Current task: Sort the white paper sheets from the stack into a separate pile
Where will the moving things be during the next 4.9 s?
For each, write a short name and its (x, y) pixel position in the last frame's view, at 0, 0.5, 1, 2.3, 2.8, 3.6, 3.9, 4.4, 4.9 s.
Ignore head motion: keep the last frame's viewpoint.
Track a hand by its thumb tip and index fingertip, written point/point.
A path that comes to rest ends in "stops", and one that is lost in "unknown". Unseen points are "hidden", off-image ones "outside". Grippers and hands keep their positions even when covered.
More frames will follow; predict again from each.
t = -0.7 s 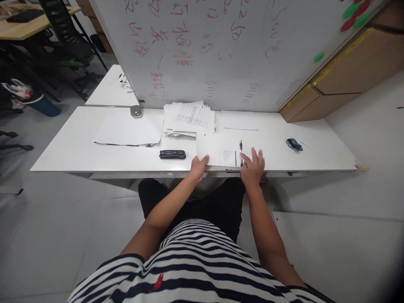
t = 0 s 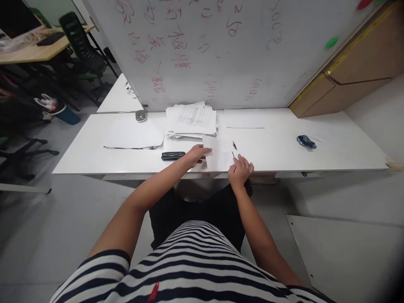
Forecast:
white sheets with black edge marks: (221, 156) (220, 150) (212, 153) (205, 178) (198, 176) (197, 176) (202, 176) (223, 176) (227, 166)
left hand: (212, 149)/(207, 148) (209, 153)/(208, 151) (198, 154)/(198, 153) (179, 150)/(178, 156) (183, 150)/(181, 151) (174, 141)/(177, 141) (176, 148)/(175, 156) stops
right hand: (234, 165)/(232, 159) (240, 151)/(249, 137) (230, 159)/(229, 163) (219, 182)/(218, 181) (213, 178)/(212, 174) (212, 179)/(211, 175) (220, 177)/(217, 173) (242, 180)/(240, 176) (245, 163)/(245, 167)

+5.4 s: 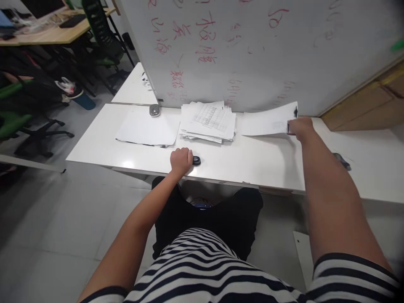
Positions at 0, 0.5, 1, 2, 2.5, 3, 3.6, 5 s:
white sheets with printed table: (210, 116) (210, 116) (208, 118) (261, 146) (258, 157) (249, 137) (236, 179) (240, 192)
left hand: (191, 151)/(190, 156) (191, 151)/(190, 156) (191, 151)/(189, 156) (214, 135)/(216, 131) (213, 128)/(207, 129) (228, 158)/(231, 162) (228, 190)/(231, 186) (211, 171)/(214, 174)
right hand: (292, 117)/(289, 125) (254, 125)/(265, 111) (215, 134)/(216, 128) (275, 163)/(270, 165) (276, 170)/(276, 163) (274, 144)/(265, 133) (235, 196)/(231, 185) (259, 200)/(255, 193)

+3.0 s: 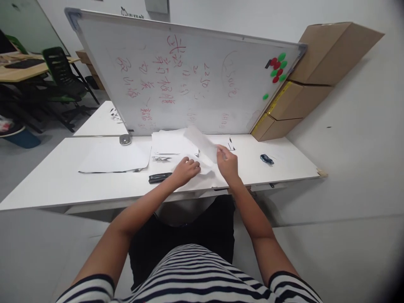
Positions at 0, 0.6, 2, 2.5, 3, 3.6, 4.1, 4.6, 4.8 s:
white sheets with printed table: (203, 150) (204, 185) (206, 191) (201, 185) (196, 172) (194, 185) (199, 189) (189, 191) (188, 191)
left hand: (194, 169)/(198, 172) (201, 199)/(203, 195) (182, 181)/(186, 184) (179, 181)/(178, 185) (183, 183)/(181, 176) (181, 184)/(180, 182) (167, 173)/(167, 174) (164, 170)/(164, 178) (166, 170)/(165, 178)
right hand: (219, 152)/(213, 147) (205, 200)/(202, 193) (223, 196)/(220, 193) (218, 182)/(218, 179) (202, 178)/(203, 175) (205, 192)/(206, 190) (213, 200)/(212, 199) (203, 199)/(202, 198) (203, 197)/(201, 197)

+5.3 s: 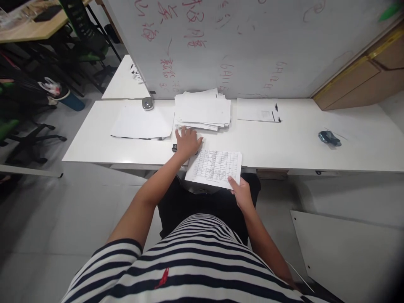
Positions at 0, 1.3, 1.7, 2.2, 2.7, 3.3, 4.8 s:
white sheets with printed table: (214, 167) (218, 173) (253, 143) (254, 128) (255, 112) stops
blank white sheets: (203, 109) (203, 109) (203, 109) (203, 109) (200, 109) (200, 120) (217, 124)
left hand: (202, 138)/(199, 135) (185, 143)/(182, 148) (192, 151)/(186, 146) (195, 155)/(187, 148) (195, 154)/(187, 147) (195, 154)/(187, 147) (189, 147)/(182, 136)
right hand: (229, 177)/(227, 175) (238, 180)/(235, 176) (269, 153)/(269, 154) unknown

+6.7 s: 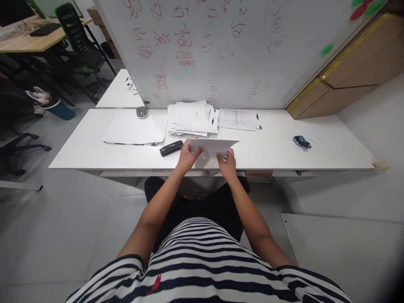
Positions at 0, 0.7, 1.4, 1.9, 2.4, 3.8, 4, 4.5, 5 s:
black stapler: (171, 148) (171, 148) (179, 147) (181, 151) (180, 152) (181, 156) stops
blank white sheets: (212, 151) (216, 149) (216, 173) (208, 174) (208, 174) (206, 172) (217, 170) (227, 157) (228, 161)
left hand: (203, 146)/(199, 138) (211, 156)/(209, 152) (183, 153)/(179, 146) (184, 156)/(183, 150) (184, 157)/(183, 151) (176, 146)/(177, 151) (176, 148)/(173, 156) stops
right hand: (219, 152)/(221, 147) (221, 172)/(219, 167) (232, 184)/(231, 183) (224, 182)/(223, 181) (223, 182)/(222, 181) (225, 178)/(223, 176) (237, 174)/(236, 173) (247, 167)/(245, 165) (247, 170)/(246, 170)

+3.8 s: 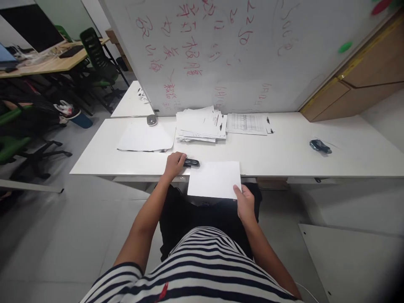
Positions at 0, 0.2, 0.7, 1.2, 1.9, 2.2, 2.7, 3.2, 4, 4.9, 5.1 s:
blank white sheets: (215, 179) (226, 177) (237, 164) (238, 168) (247, 122) (256, 124) stops
fanned white printed sheets: hidden hidden hidden hidden (202, 122) (202, 122) (202, 122) (202, 122) (197, 123) (208, 126) (217, 126)
left hand: (185, 153)/(186, 158) (185, 154)/(182, 162) (184, 154)/(180, 162) (184, 154)/(181, 162) (182, 151)/(178, 158) (181, 150)/(179, 158) (181, 150)/(179, 158) (182, 150)/(178, 158) (182, 150)/(180, 159) (194, 135)/(190, 130) (197, 135)/(196, 134)
right hand: (235, 185)/(233, 184) (248, 182)/(247, 181) (259, 175)/(257, 172) (259, 179)/(258, 178) (261, 122)/(262, 121) (238, 125)/(239, 119) (232, 128)/(237, 124) (236, 120)/(241, 113) (209, 127)/(209, 120) (228, 140)/(228, 145) (240, 140)/(238, 144)

